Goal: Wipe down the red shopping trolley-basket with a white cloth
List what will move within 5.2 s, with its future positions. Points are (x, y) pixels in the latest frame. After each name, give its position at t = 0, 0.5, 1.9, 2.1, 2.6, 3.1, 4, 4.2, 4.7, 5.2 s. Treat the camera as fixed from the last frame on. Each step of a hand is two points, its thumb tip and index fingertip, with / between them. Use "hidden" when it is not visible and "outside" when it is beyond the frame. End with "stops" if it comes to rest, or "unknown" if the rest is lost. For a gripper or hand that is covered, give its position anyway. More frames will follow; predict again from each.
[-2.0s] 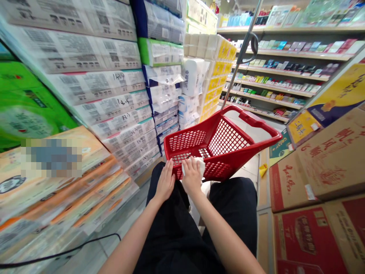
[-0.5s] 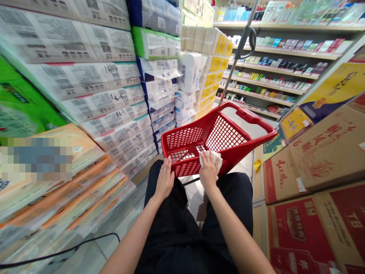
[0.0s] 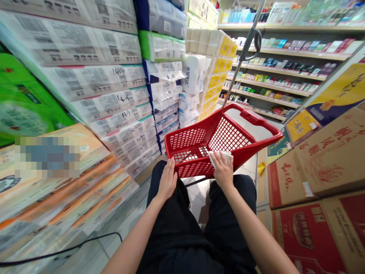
white cloth: (221, 158) (188, 166) (208, 163) (187, 167) (218, 161) (209, 162) (220, 159) (232, 157) (193, 164) (202, 164)
right hand: (217, 165)/(210, 153) (178, 175)/(173, 163) (200, 168)/(196, 155) (177, 174)/(173, 162) (210, 167)/(206, 154) (206, 169)/(199, 157) (217, 167)/(210, 154) (222, 163)/(218, 150) (189, 173)/(182, 161) (200, 169)/(196, 156)

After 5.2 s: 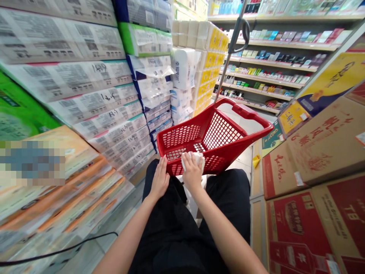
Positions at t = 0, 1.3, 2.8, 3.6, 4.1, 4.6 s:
white cloth: (194, 161) (206, 156) (190, 159) (190, 160) (191, 161) (215, 153)
right hand: (192, 166)/(188, 152) (204, 163)/(196, 151) (189, 167)/(181, 157) (188, 168)/(180, 157) (184, 168)/(178, 155) (213, 161)/(205, 149)

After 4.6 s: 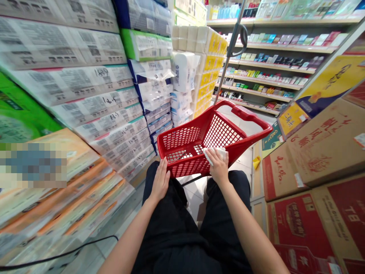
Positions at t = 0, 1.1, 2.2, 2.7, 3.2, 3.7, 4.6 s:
white cloth: (216, 155) (199, 160) (182, 165) (216, 157) (190, 161) (189, 164) (182, 166)
right hand: (213, 163)/(205, 150) (193, 167)/(188, 154) (174, 174)/(168, 163) (209, 163)/(204, 150) (189, 170)/(181, 159) (178, 170)/(174, 159) (173, 173)/(169, 161)

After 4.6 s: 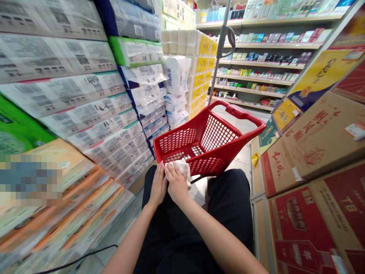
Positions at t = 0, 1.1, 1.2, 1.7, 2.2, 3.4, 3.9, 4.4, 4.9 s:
white cloth: (180, 169) (181, 165) (188, 162) (193, 163) (207, 158) (200, 164) (210, 160) (229, 157) (217, 162)
right hand: (170, 176)/(165, 165) (175, 175)/(166, 166) (186, 171)/(177, 162) (185, 170)/(179, 159) (204, 165)/(195, 154) (192, 170)/(186, 158) (206, 168)/(197, 158) (225, 165)/(216, 154) (210, 168)/(204, 156)

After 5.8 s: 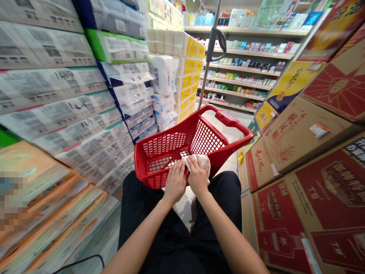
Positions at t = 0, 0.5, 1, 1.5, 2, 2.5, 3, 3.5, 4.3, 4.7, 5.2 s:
white cloth: (199, 162) (229, 149) (198, 160) (229, 158) (235, 147) (204, 160) (220, 156) (227, 150) (231, 149) (207, 159) (234, 148)
right hand: (192, 170)/(187, 158) (229, 155)/(222, 143) (201, 168)/(192, 157) (233, 153)/(225, 143) (230, 155)/(222, 142) (195, 167)/(188, 157) (211, 161)/(206, 151) (226, 159)/(216, 148) (230, 158)/(219, 147) (202, 168)/(194, 155) (234, 158)/(226, 145)

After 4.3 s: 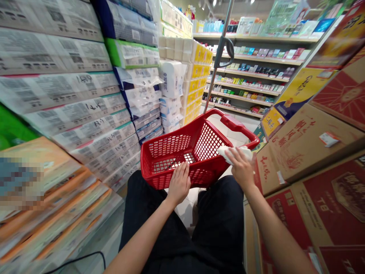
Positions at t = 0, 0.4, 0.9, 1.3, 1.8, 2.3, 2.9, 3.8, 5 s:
white cloth: (236, 155) (211, 163) (239, 153) (201, 166) (234, 155) (209, 162) (200, 165) (201, 165) (232, 156)
right hand: (234, 163)/(224, 151) (206, 172)/(199, 158) (239, 163)/(231, 149) (195, 174)/(189, 162) (232, 164)/(225, 149) (212, 170)/(202, 159) (197, 174)/(190, 161) (198, 173)/(191, 161) (235, 162)/(227, 149)

